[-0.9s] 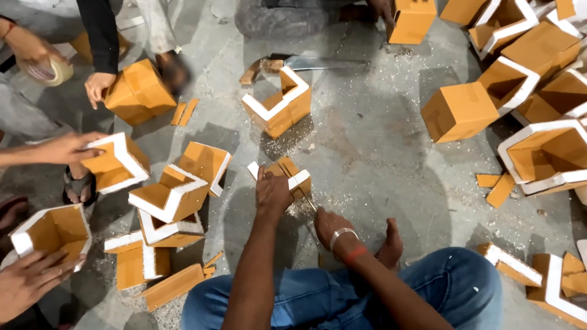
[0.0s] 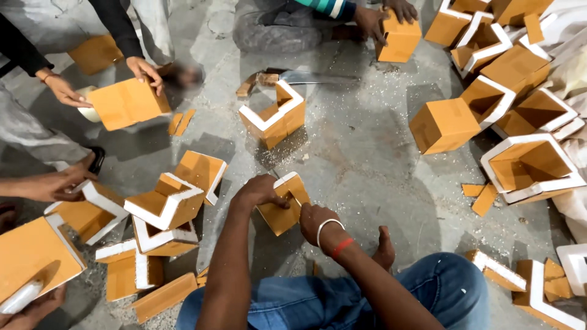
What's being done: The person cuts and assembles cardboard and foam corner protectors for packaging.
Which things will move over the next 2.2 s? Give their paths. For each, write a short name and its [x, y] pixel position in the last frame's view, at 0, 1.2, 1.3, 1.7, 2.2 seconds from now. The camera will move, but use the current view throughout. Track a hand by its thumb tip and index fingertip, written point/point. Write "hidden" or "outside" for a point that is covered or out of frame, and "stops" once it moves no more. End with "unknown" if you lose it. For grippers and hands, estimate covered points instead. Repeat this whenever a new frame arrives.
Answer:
cardboard and foam corner protector: [284, 204] [289, 194] [287, 198] [287, 196] [288, 192]
left hand: [285, 207]/[275, 192] [290, 167]/[278, 181] [289, 167]/[278, 180] [281, 162]/[273, 176] [280, 160]/[272, 175]

